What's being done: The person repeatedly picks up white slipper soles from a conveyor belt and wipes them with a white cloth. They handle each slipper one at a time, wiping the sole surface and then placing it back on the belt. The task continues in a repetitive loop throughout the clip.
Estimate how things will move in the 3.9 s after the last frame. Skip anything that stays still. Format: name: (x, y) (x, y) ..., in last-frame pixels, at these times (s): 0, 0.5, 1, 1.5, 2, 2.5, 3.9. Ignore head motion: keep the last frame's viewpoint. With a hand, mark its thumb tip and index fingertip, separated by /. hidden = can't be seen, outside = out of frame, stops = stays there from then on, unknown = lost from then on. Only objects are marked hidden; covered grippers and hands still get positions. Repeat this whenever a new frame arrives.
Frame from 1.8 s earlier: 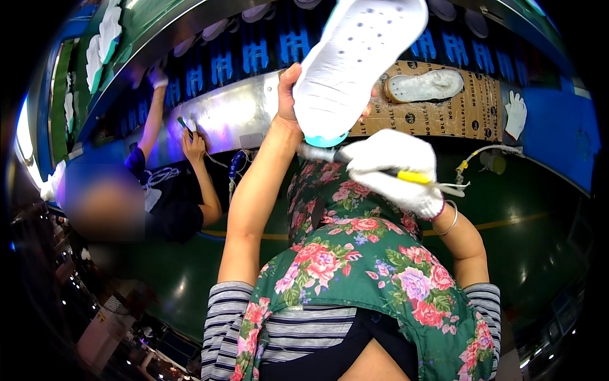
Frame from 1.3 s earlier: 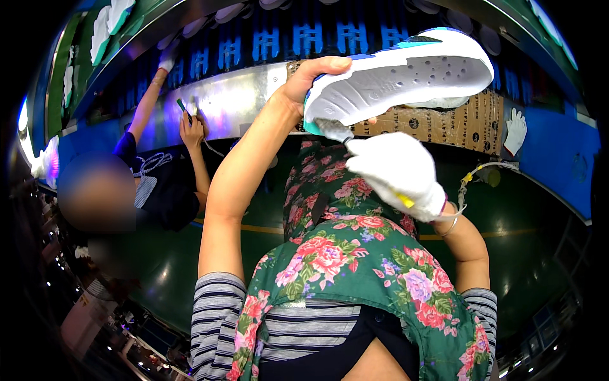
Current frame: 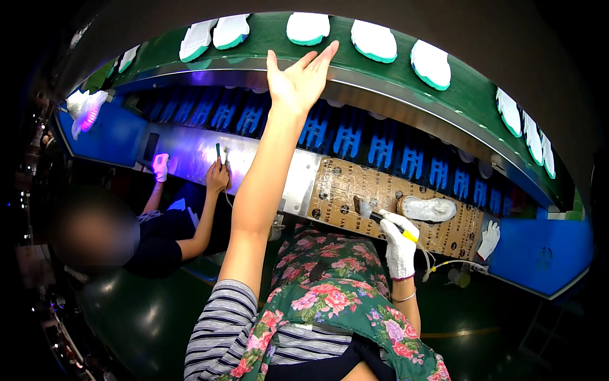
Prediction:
yellow-handled brush with hose: (385, 222) (387, 225) (384, 220) (376, 219) (394, 220) (356, 245) (346, 265)
white sole with teal toe: (231, 30) (228, 35) (303, 224) (349, 225) (366, 219) (351, 217) (324, 178)
left hand: (267, 51)/(312, 47) (204, 68)/(198, 62) (279, 175)/(290, 165) (320, 202)/(368, 221) (337, 200)/(373, 200) (325, 204)/(358, 200) (287, 163)/(345, 169)
right hand: (385, 223)/(387, 215) (385, 226)/(387, 218) (383, 226)/(385, 217) (372, 227)/(375, 219) (382, 226)/(385, 207) (356, 243)/(354, 231) (337, 265)/(334, 260)

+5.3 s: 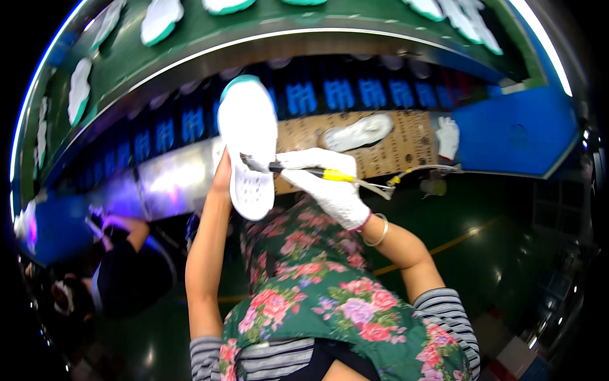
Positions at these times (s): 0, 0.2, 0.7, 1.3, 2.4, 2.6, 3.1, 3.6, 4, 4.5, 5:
yellow-handled brush with hose: (300, 170) (299, 152) (304, 187) (297, 184) (302, 194) (317, 185) (304, 209) (317, 190) (300, 215) (293, 226) (285, 215)
white sole with teal toe: (249, 145) (272, 153) (266, 163) (276, 159) (269, 131) (264, 128) (267, 124) (259, 124) (286, 126) (309, 141) (281, 118)
left hand: (232, 132)/(262, 126) (251, 152)/(274, 143) (233, 191)/(265, 148) (246, 178)/(289, 153) (230, 155)/(295, 127) (229, 151)/(291, 121) (226, 144)/(280, 112) (216, 149)/(282, 121) (224, 139)/(289, 117) (247, 140)/(294, 130) (217, 129)/(278, 107)
right hand: (289, 179)/(284, 165) (293, 162)/(289, 150) (297, 195)/(292, 182) (292, 191)/(287, 177) (296, 199)/(294, 189) (311, 189)/(312, 183) (297, 209)/(295, 203) (306, 194)/(307, 185) (291, 221)/(285, 214) (291, 235)/(279, 228) (279, 224)/(274, 215)

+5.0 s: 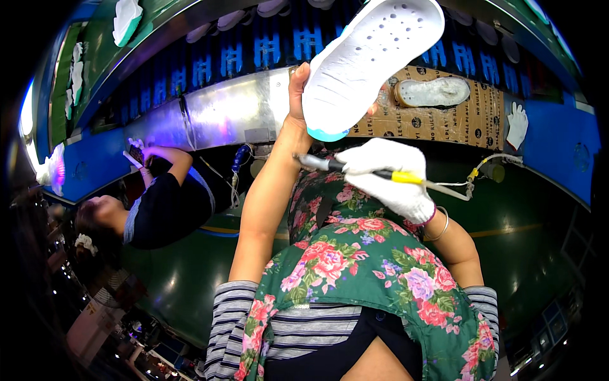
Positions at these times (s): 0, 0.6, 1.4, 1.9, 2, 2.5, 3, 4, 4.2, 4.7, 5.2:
yellow-handled brush with hose: (362, 170) (413, 89) (357, 164) (400, 117) (389, 116) (394, 125) (393, 117) (362, 122) (378, 121) (353, 132) (341, 173)
white sole with teal toe: (366, 62) (349, 89) (365, 68) (201, 30) (179, 1) outside hidden hidden hidden hidden hidden
white sole with teal toe: outside outside outside outside outside (130, 3) (126, 118) (322, 126) (346, 124) (347, 125) (307, 120)
left hand: (290, 63)/(363, 50) (301, 91)/(351, 79) (286, 71)/(342, 58) (133, 122)/(227, 13) (102, 75)/outside (150, 8)/(131, 17) (110, 163)/(103, 169) (275, 116)/(335, 92) (304, 121)/(353, 102) (302, 120)/(350, 100) (264, 127)/(313, 99)
right hand: (352, 179)/(349, 168) (400, 92)/(397, 77) (350, 173)/(345, 168) (399, 121)/(397, 108) (388, 120)/(385, 106) (390, 121)/(388, 113) (395, 118)/(394, 109) (353, 130)/(348, 112) (366, 126)/(356, 111) (351, 137)/(341, 133) (336, 179)/(324, 174)

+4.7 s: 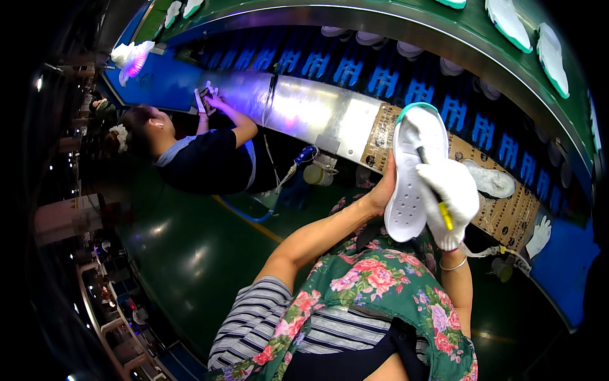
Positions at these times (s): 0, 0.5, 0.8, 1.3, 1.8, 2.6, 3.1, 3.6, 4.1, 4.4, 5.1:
yellow-handled brush with hose: (430, 176) (408, 202) (397, 212) (407, 200) (394, 219) (387, 217) (395, 216) (445, 181) (442, 191) (449, 191) (439, 194)
white sole with teal toe: (415, 171) (390, 151) (383, 140) (374, 126) (380, 113) (421, 150) (416, 150) (417, 155) (410, 159) (414, 162) (426, 158)
left hand: (387, 149)/(426, 153) (355, 138)/(399, 137) (342, 128)/(410, 145) (339, 119)/(402, 141) (334, 96)/(406, 113) (415, 119)/(425, 140) (433, 124)/(423, 144) (409, 154)/(421, 146) (369, 153)/(405, 143) (377, 148)/(417, 149) (394, 153)/(430, 152)
right hand: (425, 179)/(423, 172) (400, 205)/(397, 196) (392, 211)/(387, 198) (392, 208)/(391, 196) (385, 217)/(380, 212) (378, 224)/(374, 216) (389, 223)/(384, 216) (439, 183)/(440, 176) (433, 190)/(437, 185) (439, 193)/(447, 185) (431, 195)/(439, 182)

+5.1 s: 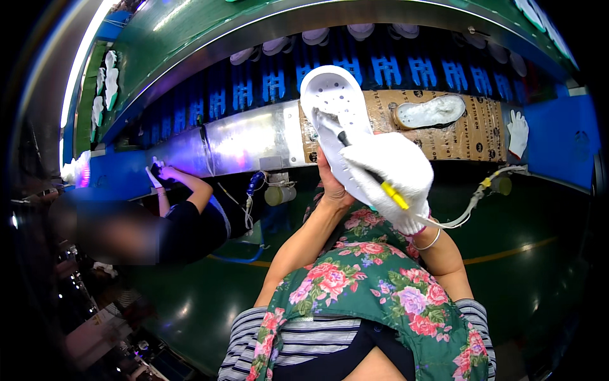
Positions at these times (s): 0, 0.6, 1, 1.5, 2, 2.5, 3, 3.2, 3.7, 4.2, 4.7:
yellow-handled brush with hose: (362, 164) (360, 168) (365, 168) (377, 173) (378, 174) (367, 193) (375, 174) (357, 204) (360, 182) (345, 205) (345, 190)
white sole with teal toe: (343, 133) (339, 114) (346, 107) (337, 110) (330, 110) (321, 115) (319, 106) (330, 105) (342, 110) (355, 124) (307, 101)
left hand: (311, 146)/(351, 123) (302, 131)/(369, 108) (307, 124)/(373, 105) (301, 123)/(360, 107) (291, 125)/(341, 95) (282, 129)/(334, 98) (269, 125)/(341, 103) (273, 118)/(343, 97) (276, 113)/(336, 100) (298, 118)/(350, 118) (243, 126)/(332, 104)
right hand: (356, 168)/(352, 153) (351, 171)/(351, 159) (358, 169)/(358, 158) (369, 179)/(372, 170) (370, 181)/(369, 172) (362, 199)/(360, 192) (365, 183)/(363, 174) (352, 215)/(347, 207) (350, 189)/(347, 181) (338, 211)/(328, 204) (335, 199)/(332, 192)

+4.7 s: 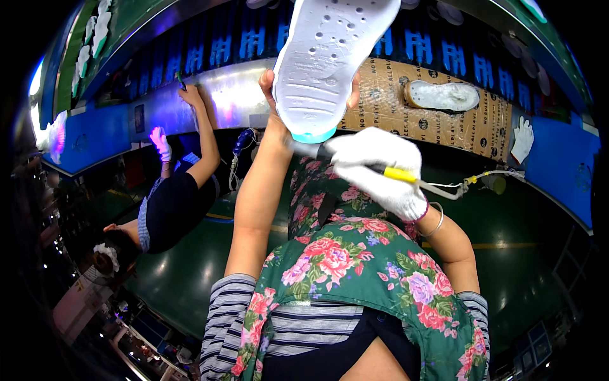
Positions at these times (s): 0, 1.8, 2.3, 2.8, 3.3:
yellow-handled brush with hose: (354, 162) (348, 152) (427, 136) (415, 134) (412, 129)
white sole with teal toe: (325, 55) (356, 76) (207, 40) outside hidden
left hand: (244, 75)/(351, 65) (294, 60)/(347, 69) (139, 118)/(246, 25) outside outside
right hand: (341, 170)/(339, 162) (340, 159)/(326, 154) (421, 143)/(426, 133) (408, 133)/(410, 122) (405, 129)/(407, 120)

